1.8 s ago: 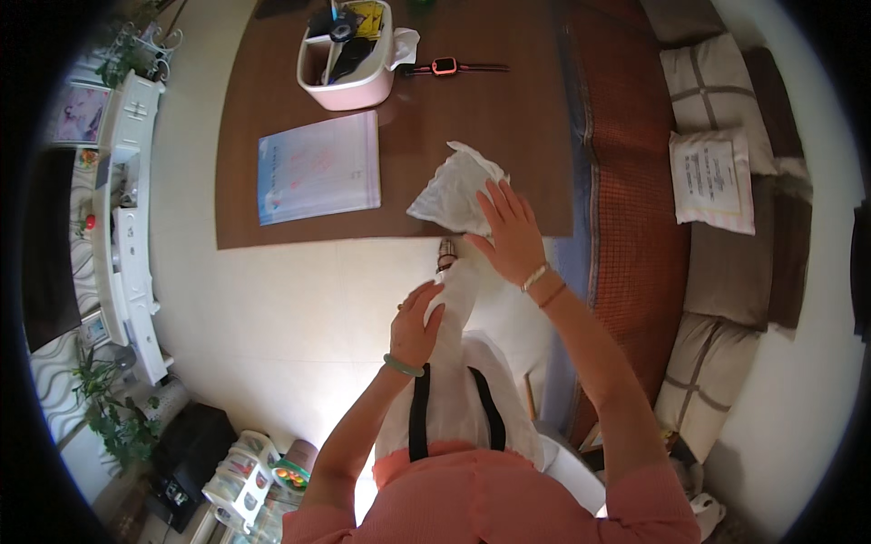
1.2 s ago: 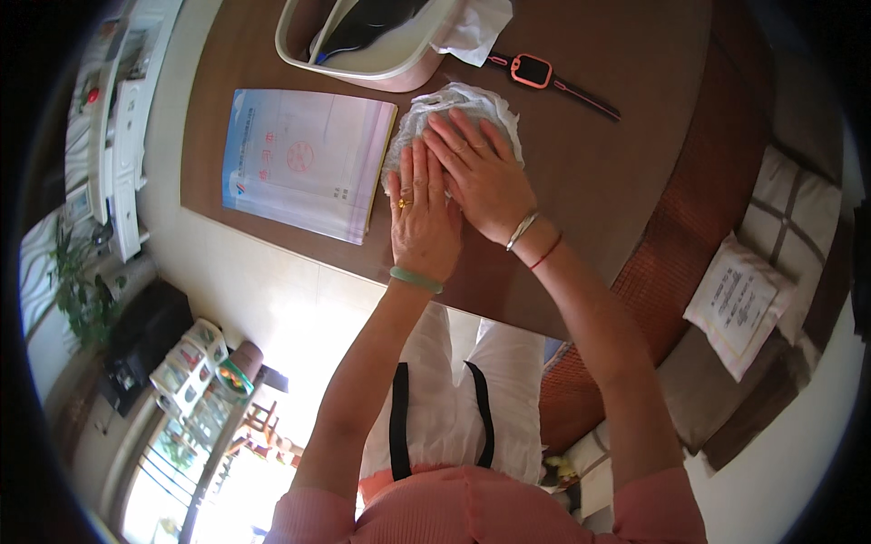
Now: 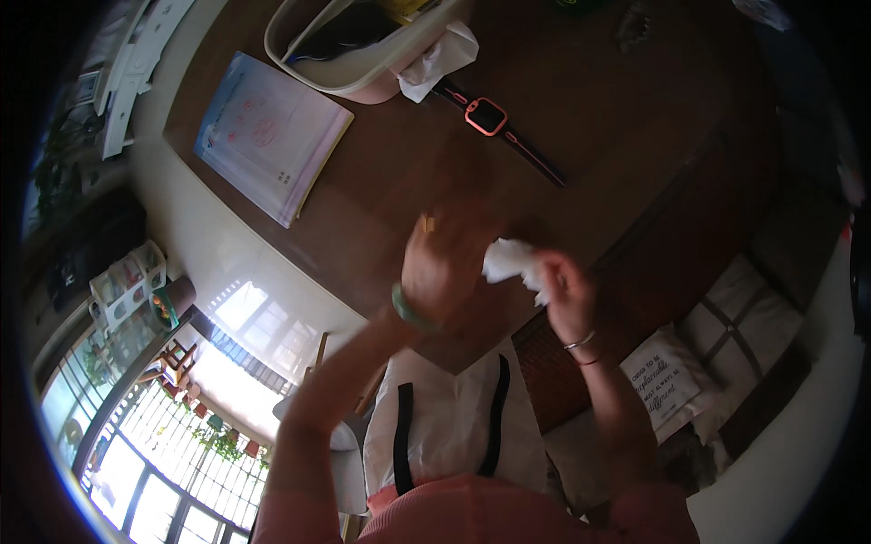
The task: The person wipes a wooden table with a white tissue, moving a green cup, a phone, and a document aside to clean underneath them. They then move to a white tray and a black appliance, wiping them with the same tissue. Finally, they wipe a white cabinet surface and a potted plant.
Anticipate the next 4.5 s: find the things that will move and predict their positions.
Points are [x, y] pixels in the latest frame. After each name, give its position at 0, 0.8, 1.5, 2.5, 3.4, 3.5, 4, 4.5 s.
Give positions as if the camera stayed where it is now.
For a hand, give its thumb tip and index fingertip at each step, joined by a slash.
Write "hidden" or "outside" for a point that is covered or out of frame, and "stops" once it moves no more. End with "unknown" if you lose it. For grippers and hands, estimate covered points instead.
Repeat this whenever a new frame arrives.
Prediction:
white wiping tissue: [514, 265] [541, 51] [524, 44] [377, 269] [423, 284] [463, 243] [521, 112] [631, 144]
black and orange smartwatch: [486, 117] [452, 144] [416, 253] [280, 176] [274, 138] stops
left hand: [485, 246]/[498, 222] [474, 200]/[483, 196] [440, 284]/[460, 280] [323, 183]/[331, 168] [438, 291]/[449, 250] [459, 295]/[467, 250] [626, 87]/[630, 56] [622, 53]/[623, 16]
right hand: [540, 266]/[534, 259] [504, 78]/[513, 43] [473, 70]/[497, 34] [373, 313]/[353, 284] [423, 321]/[415, 299] [461, 284]/[451, 254] [529, 161]/[517, 120] [608, 167]/[595, 130]

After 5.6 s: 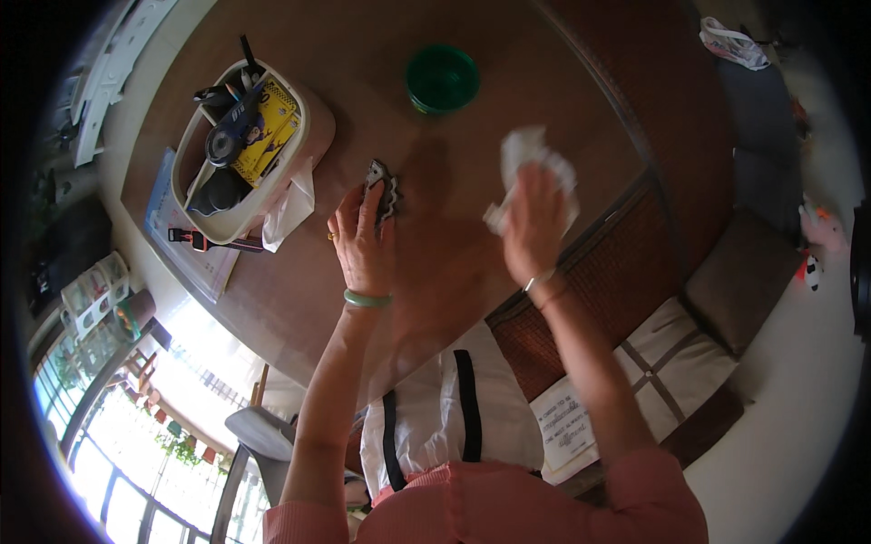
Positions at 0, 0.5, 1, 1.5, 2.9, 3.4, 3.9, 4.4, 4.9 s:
white wiping tissue: [533, 181] [555, 86] [520, 206] [341, 49] [488, 30] [507, 21] [472, 41] [513, 19] [557, 168]
green plastic cup: [441, 79] [441, 79] [433, 96] [373, 121] [355, 76] stops
left hand: [385, 222]/[379, 184] [453, 176]/[383, 123] [469, 121]/[387, 95] [419, 139]/[313, 145] [537, 109]/[513, 70] [542, 57]/[513, 17] [513, 76]/[470, 38] [549, 58]/[529, 13] [571, 232]/[572, 175]
right hand: [505, 212]/[521, 172] [532, 98]/[543, 63] [517, 242]/[492, 215] [332, 78]/[312, 59] [474, 63]/[470, 20] [490, 72]/[485, 29] [470, 92]/[447, 50] [496, 66]/[498, 22] [507, 199]/[536, 162]

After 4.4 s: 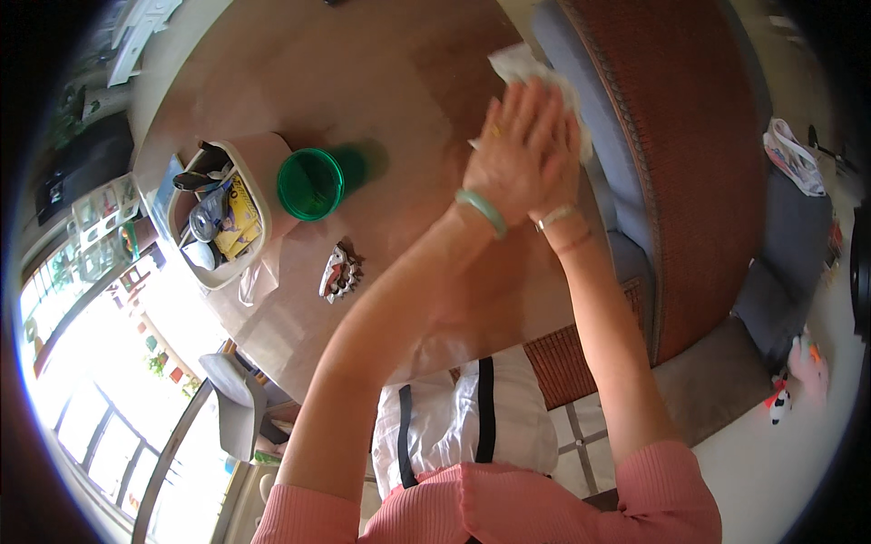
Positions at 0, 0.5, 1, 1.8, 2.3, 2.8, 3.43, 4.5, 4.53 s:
white wiping tissue: [536, 98] [524, 274] [307, 354] [459, 184] [519, 60] [552, 248] [273, 357] [245, 290] [245, 292]
left hand: [560, 158]/[557, 96] [516, 334]/[534, 289] [318, 389]/[303, 359] [448, 306]/[437, 260] [476, 238]/[459, 186] [472, 348]/[472, 310] [269, 375]/[261, 353] [270, 316]/[244, 289] [271, 322]/[247, 294]
right hand: [501, 148]/[519, 96] [470, 282]/[501, 268] [305, 367]/[300, 352] [428, 209]/[433, 172] [443, 44]/[467, 5] [512, 268]/[545, 240] [270, 374]/[261, 360] [252, 320]/[243, 296] [253, 324]/[243, 300]

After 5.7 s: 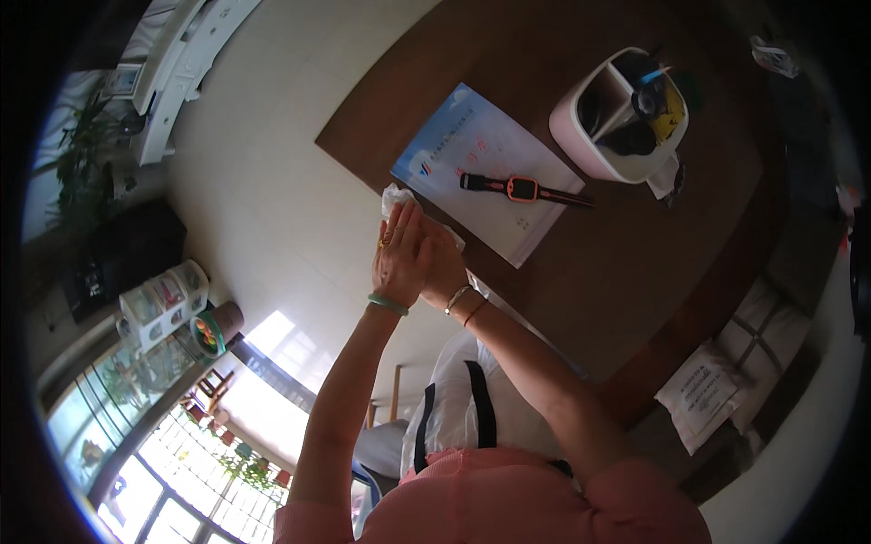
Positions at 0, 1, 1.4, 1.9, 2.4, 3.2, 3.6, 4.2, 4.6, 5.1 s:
white wiping tissue: [412, 215] [376, 125] [384, 125] [458, 32] [441, 59] [590, 67] [669, 82] [695, 105] [609, 37] [685, 75]
left hand: [428, 239]/[416, 206] [376, 161]/[388, 129] [372, 153]/[398, 121] [448, 47]/[476, 28] [411, 66]/[455, 61] [581, 66]/[606, 82] [669, 82]/[684, 99] [705, 91]/[717, 105] [588, 14]/[625, 39] outside
right hand: [403, 257]/[403, 218] [338, 157]/[366, 129] [345, 151]/[379, 134] [412, 49]/[445, 34] [390, 58]/[429, 59] [563, 37]/[592, 61] [650, 54]/[672, 70] [679, 75]/[696, 87] [577, 17]/[599, 35] [672, 57]/[690, 70]

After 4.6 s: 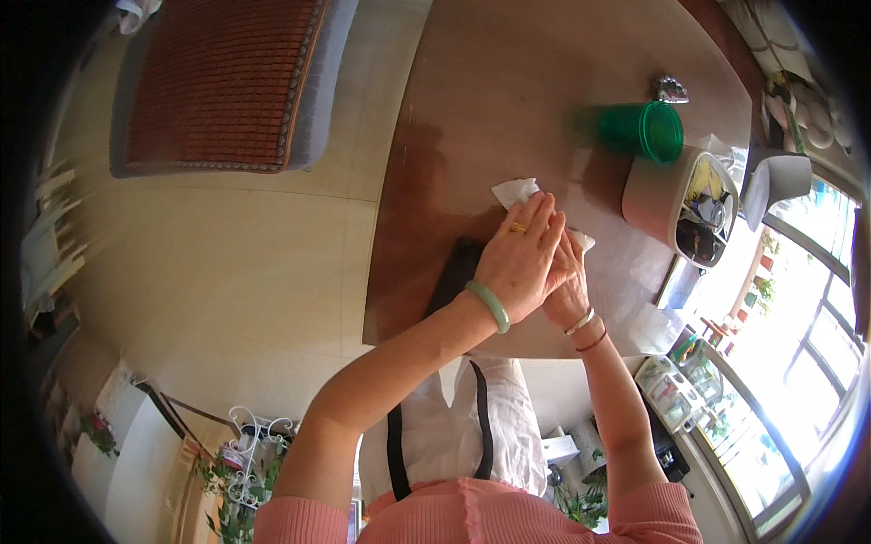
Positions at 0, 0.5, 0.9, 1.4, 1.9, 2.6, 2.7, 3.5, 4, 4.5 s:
white wiping tissue: [536, 215] [506, 76] [532, 167] [491, 320] [439, 92] [571, 153] [576, 156] [577, 223] [607, 262] [582, 348]
black smartphone: [456, 279] [456, 279] [468, 303] [444, 322] [407, 328] [434, 258] [438, 258] [442, 264] stops
left hand: [564, 271]/[557, 209] [484, 317]/[465, 264] [465, 335]/[464, 279] [450, 362]/[402, 285] [428, 368]/[373, 300] [421, 292]/[450, 239] [421, 291]/[452, 238] [435, 291]/[456, 236] [589, 317]/[613, 279] [569, 386]/[589, 357]
right hand: [524, 258]/[524, 221] [479, 105]/[475, 65] [510, 209]/[510, 168] [484, 343]/[467, 317] [415, 147]/[420, 97] [555, 205]/[569, 166] [550, 193]/[567, 154] [557, 257]/[575, 221] [582, 301]/[592, 269] [580, 369]/[575, 359]

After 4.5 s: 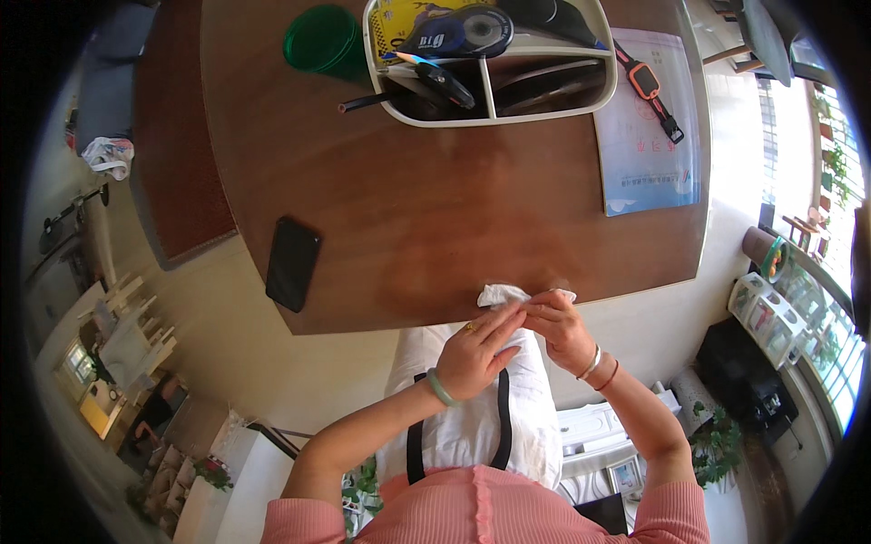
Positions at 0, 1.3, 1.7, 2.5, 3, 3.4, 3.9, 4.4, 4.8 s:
white wiping tissue: [523, 298] [463, 257] [393, 137] [454, 245] [280, 49] [277, 50] [272, 39] [259, 74] [250, 102]
left hand: [515, 350]/[522, 309] [455, 311]/[440, 265] [402, 220]/[375, 168] [454, 313]/[437, 262] [277, 100]/[264, 67] [278, 107]/[262, 76] [270, 83]/[262, 52] [247, 20]/outside [256, 147]/[241, 122]
right hand: [539, 326]/[517, 314] [456, 284]/[447, 274] [402, 197]/[385, 167] [454, 295]/[441, 261] [283, 90]/[271, 63] [284, 100]/[269, 73] [281, 79]/[266, 51] [261, 17]/outside [264, 145]/[246, 118]

